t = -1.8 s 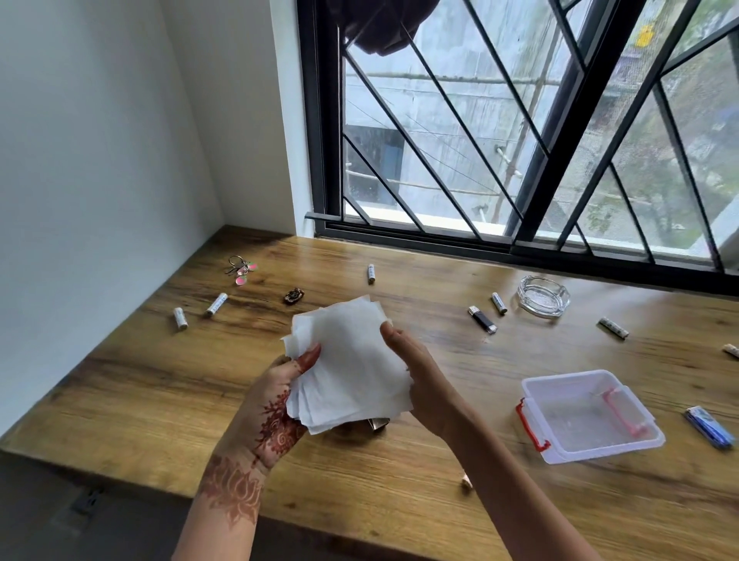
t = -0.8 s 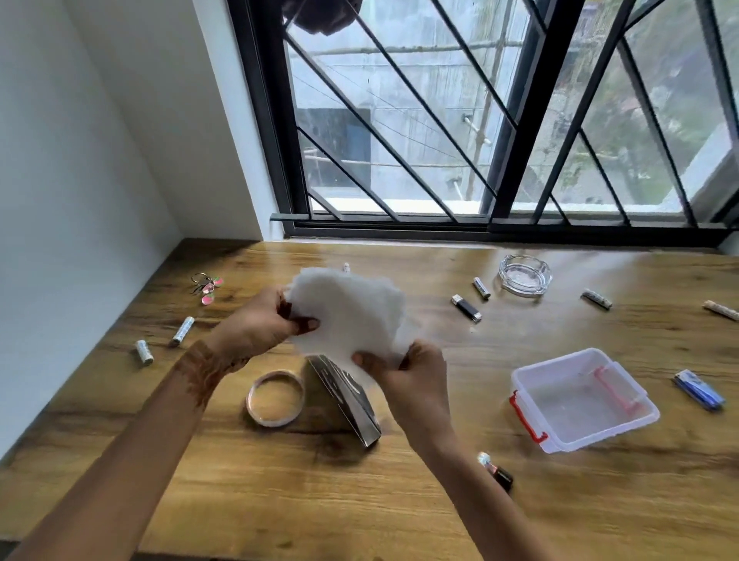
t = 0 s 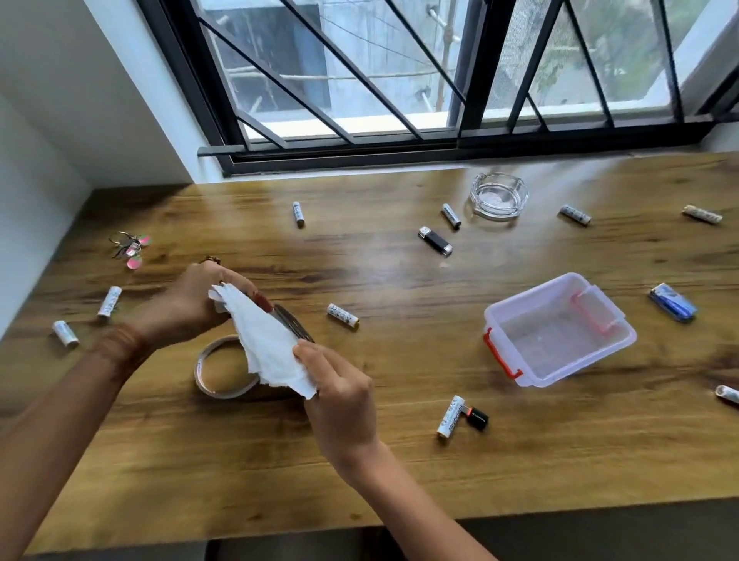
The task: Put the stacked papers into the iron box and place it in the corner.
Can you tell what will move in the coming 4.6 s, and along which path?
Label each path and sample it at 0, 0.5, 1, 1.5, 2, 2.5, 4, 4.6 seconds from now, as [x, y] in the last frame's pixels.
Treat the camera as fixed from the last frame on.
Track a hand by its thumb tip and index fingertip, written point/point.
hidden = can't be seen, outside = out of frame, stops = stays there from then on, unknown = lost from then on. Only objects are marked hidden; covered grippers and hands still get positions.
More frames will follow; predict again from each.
stack of white paper napkins: [266, 341] [287, 336] [291, 334] [292, 337] [319, 311] [558, 228] outside outside
metal napkin holder: [292, 326] [292, 326] [292, 326] [278, 362] [319, 348] [584, 256] outside outside
left hand: [247, 307]/[268, 308] [250, 306]/[277, 300] [263, 309]/[283, 300] [264, 354]/[245, 321] [322, 351]/[328, 313] [540, 273]/[586, 241] outside outside
right hand: [299, 357]/[296, 348] [324, 368]/[316, 354] [311, 367]/[315, 356] [298, 389]/[319, 342] [331, 366]/[341, 358] [550, 289]/[563, 288] outside outside

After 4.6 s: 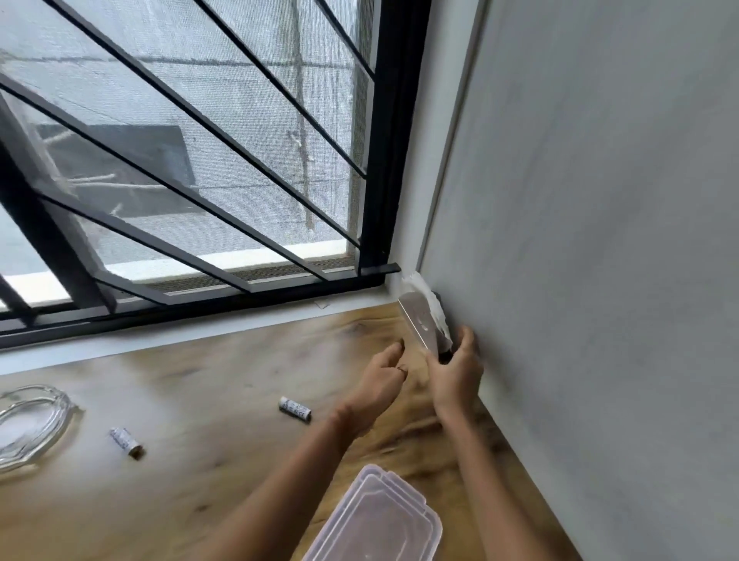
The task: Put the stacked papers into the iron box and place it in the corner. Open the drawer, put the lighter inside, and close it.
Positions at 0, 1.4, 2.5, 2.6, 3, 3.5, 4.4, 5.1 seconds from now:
left hand: [398, 375]/[399, 339] outside outside outside outside unknown
right hand: [427, 347]/[461, 326] outside outside outside outside outside unknown

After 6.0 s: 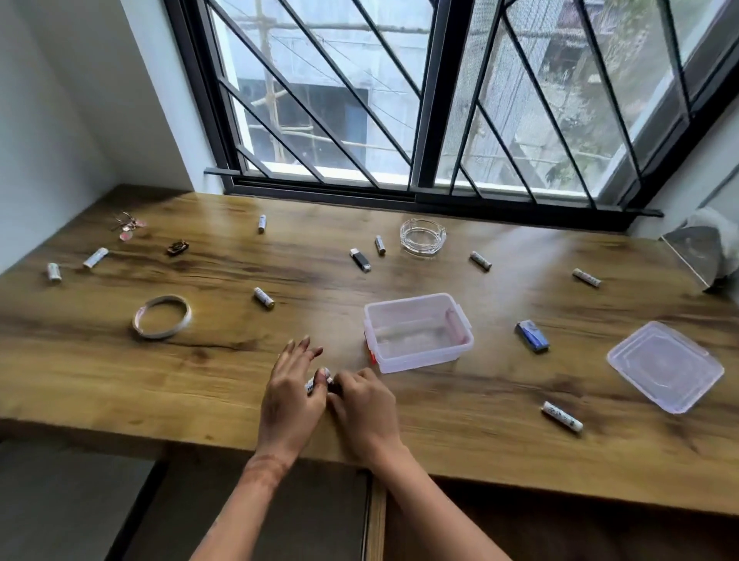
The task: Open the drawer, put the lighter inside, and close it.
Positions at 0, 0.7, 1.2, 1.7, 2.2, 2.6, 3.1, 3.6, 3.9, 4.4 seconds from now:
short black lighter: [333, 386] hidden hidden hidden hidden hidden hidden hidden outside outside
long black lighter with silver ends: [360, 259] [360, 259] [355, 254] [356, 246] [438, 420] outside outside outside stops
left hand: [320, 371]/[319, 344] [295, 333]/[291, 325] [292, 334]/[290, 332] [287, 333]/[283, 327] [316, 466]/[308, 436] outside/[370, 551] outside outside outside outside
right hand: [326, 410]/[337, 400] [372, 270]/[369, 266] [353, 251]/[367, 257] [356, 251]/[366, 263] [426, 428]/[432, 433] outside outside outside outside outside

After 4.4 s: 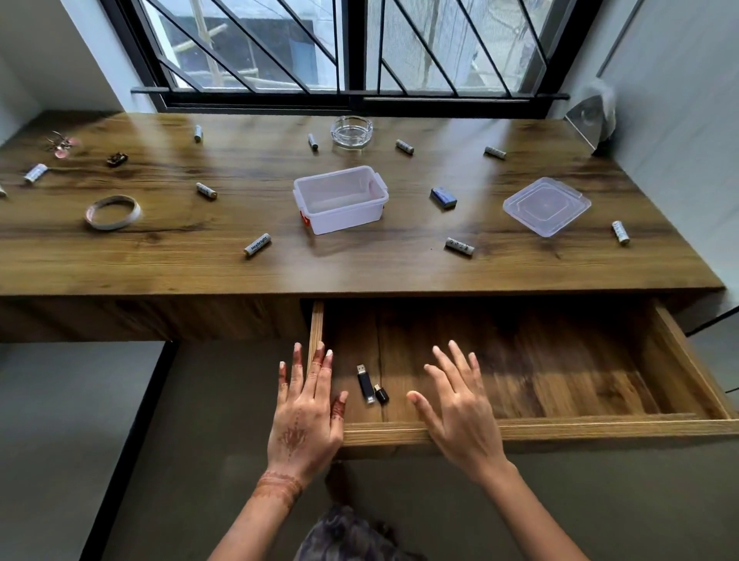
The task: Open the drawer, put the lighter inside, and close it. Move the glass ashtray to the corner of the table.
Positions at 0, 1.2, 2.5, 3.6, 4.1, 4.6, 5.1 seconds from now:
wooden drawer: [508, 379] [472, 318] hidden hidden hidden hidden hidden
glass ashtray: [351, 131] [351, 131] [351, 131] [355, 119] [452, 80] [548, 102] [559, 117]
left hand: [342, 393]/[324, 351] [333, 326]/[337, 284] [341, 144]/[320, 115] [335, 118]/[344, 119] [432, 86]/[446, 76] [533, 111]/[545, 98] [549, 126]/[562, 112]
right hand: [410, 388]/[426, 370] [401, 313]/[404, 274] [381, 155]/[386, 143] [354, 143]/[368, 122] [438, 108]/[464, 83] [539, 129]/[561, 99] [539, 137]/[563, 112]

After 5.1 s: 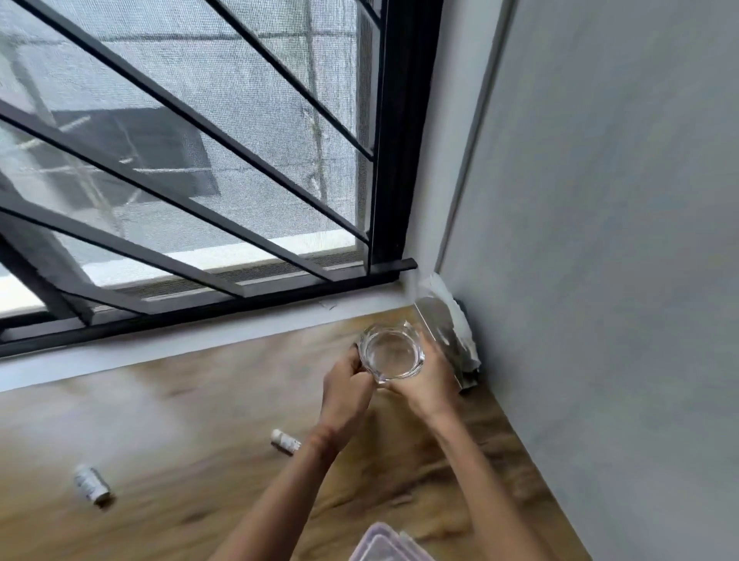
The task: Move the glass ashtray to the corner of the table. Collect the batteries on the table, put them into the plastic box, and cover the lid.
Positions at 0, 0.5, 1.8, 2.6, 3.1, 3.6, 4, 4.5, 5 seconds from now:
left hand: [374, 383]/[392, 346] [374, 385]/[390, 349] outside outside outside outside outside outside outside
right hand: [370, 378]/[403, 321] [386, 373]/[409, 327] outside outside outside outside outside outside outside

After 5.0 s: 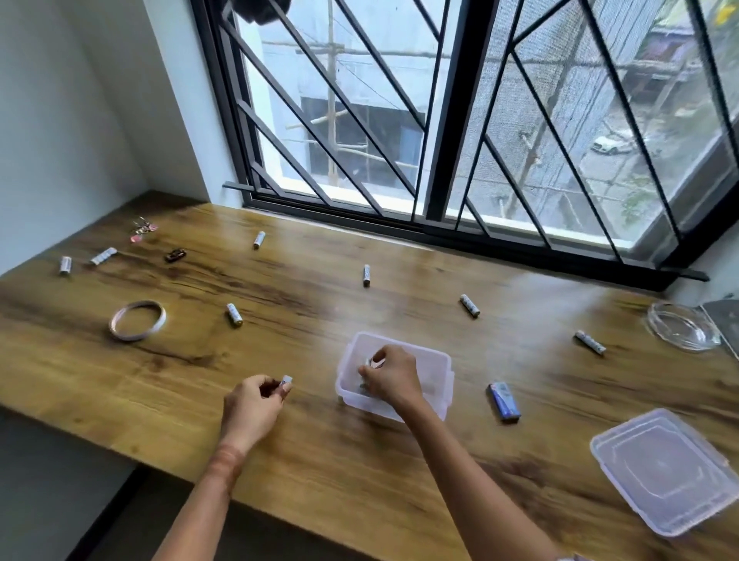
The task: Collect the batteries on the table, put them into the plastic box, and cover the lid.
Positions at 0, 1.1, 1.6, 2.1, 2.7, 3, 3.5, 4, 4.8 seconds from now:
white cylindrical battery: [283, 383] [357, 371] [357, 371] [357, 371] [357, 371] [357, 371] [357, 371] [357, 371] hidden
white cylindrical battery: [366, 275] [366, 275] [366, 275] [367, 270] [400, 288] [405, 313] [383, 379] [375, 382] hidden
white cylindrical battery: [470, 305] [470, 305] hidden hidden [433, 299] [412, 312] [393, 369] [386, 377] hidden
left hand: [289, 379]/[283, 392] [344, 339]/[344, 333] [357, 300]/[357, 297] [376, 263]/[361, 276] [407, 279]/[402, 286] [404, 298]/[406, 304] [368, 330]/[363, 321] [366, 333]/[363, 327] [491, 329]/[490, 332]
right hand: [365, 366]/[369, 366] [384, 368]/[381, 357] [449, 304]/[454, 293] [460, 302]/[454, 301] [433, 298]/[438, 286] [405, 304]/[412, 296] [377, 373]/[386, 361] [389, 373]/[397, 361] [601, 385]/[595, 380]

